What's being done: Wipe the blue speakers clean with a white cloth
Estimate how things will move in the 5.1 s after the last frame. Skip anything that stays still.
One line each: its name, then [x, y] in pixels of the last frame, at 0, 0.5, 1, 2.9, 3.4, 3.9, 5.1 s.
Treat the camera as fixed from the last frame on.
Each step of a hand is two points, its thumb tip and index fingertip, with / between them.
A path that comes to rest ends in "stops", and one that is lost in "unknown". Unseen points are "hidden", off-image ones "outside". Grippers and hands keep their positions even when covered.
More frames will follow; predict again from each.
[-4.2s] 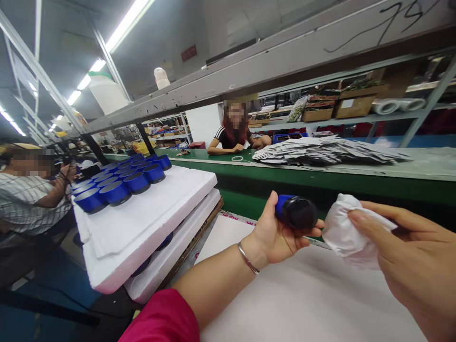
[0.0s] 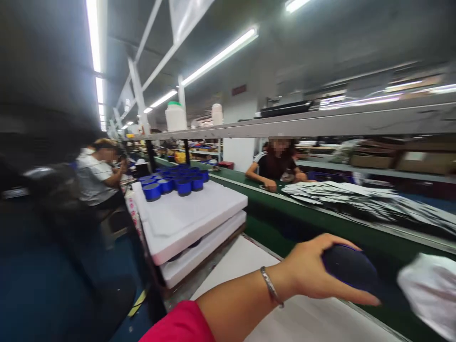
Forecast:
blue round speaker: [350, 269] [346, 285] [354, 298] [344, 269] [339, 266] [348, 266] [332, 259]
white cloth: hidden hidden [375, 294] [376, 286] [405, 308] [400, 307] hidden
left hand: [395, 329]/[358, 257] [362, 320]/[353, 272] [381, 340]/[363, 291] [362, 276]/[351, 256] [328, 244]/[348, 255] [341, 243]/[343, 257] [322, 226]/[343, 248]

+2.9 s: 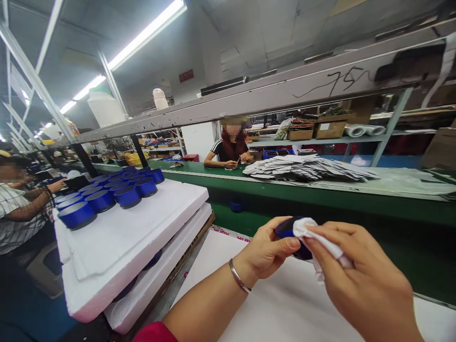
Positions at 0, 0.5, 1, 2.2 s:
blue round speaker: [294, 237] [290, 235] [296, 232] [285, 229]
white cloth: [317, 242] [337, 250] [333, 251] hidden
left hand: [307, 242]/[297, 221] [278, 219]/[295, 220] [288, 215]/[292, 224] [273, 201]/[291, 216]
right hand: [314, 237]/[310, 231] [320, 225]/[321, 228] [319, 224]/[320, 229] unknown

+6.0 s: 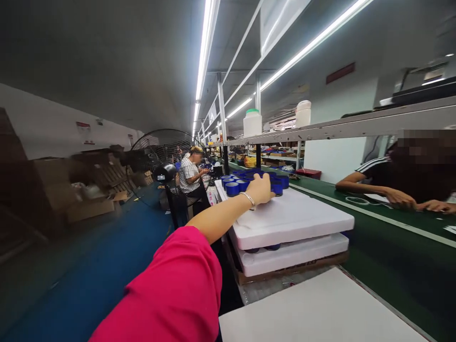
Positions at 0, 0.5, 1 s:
blue round speaker: [262, 188] outside outside
left hand: [278, 198]/[270, 180] outside unknown

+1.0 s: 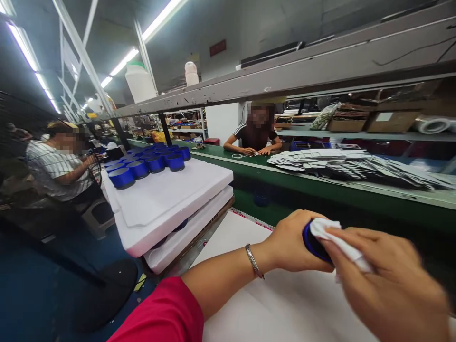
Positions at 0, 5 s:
white cloth: [338, 243] [333, 336]
left hand: [341, 276]/[329, 229] [341, 280]/[316, 240]
right hand: [336, 238]/[332, 232] [358, 334]/[361, 314]

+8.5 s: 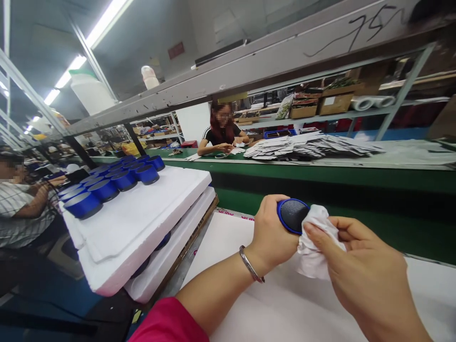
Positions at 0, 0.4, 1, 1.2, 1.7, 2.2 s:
blue round speaker: [293, 217] [296, 217] [294, 216] [294, 217] [304, 223] [304, 224]
white cloth: [316, 243] [323, 236] [316, 241] [316, 242] [350, 239] [332, 235]
left hand: [307, 226]/[288, 203] [312, 232]/[289, 204] [311, 234]/[289, 206] [309, 235]/[287, 205] [330, 239]/[299, 204] [325, 245]/[304, 210]
right hand: [302, 221]/[316, 224] [306, 220]/[320, 221] [305, 219]/[317, 221] [303, 218]/[316, 220] [327, 215]/[335, 217] [322, 223]/[324, 222]

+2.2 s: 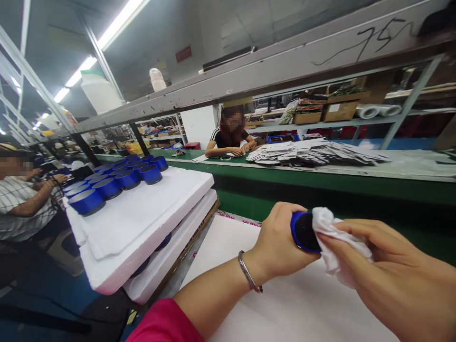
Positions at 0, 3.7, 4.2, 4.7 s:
blue round speaker: [306, 232] [308, 220] stops
white cloth: [335, 244] [351, 279] [345, 278] [339, 276]
left hand: [327, 254]/[306, 217] [312, 221]/[303, 196] stops
right hand: [324, 231]/[326, 231] [320, 242]/[326, 255] [327, 250]/[327, 253] [337, 252]/[329, 248]

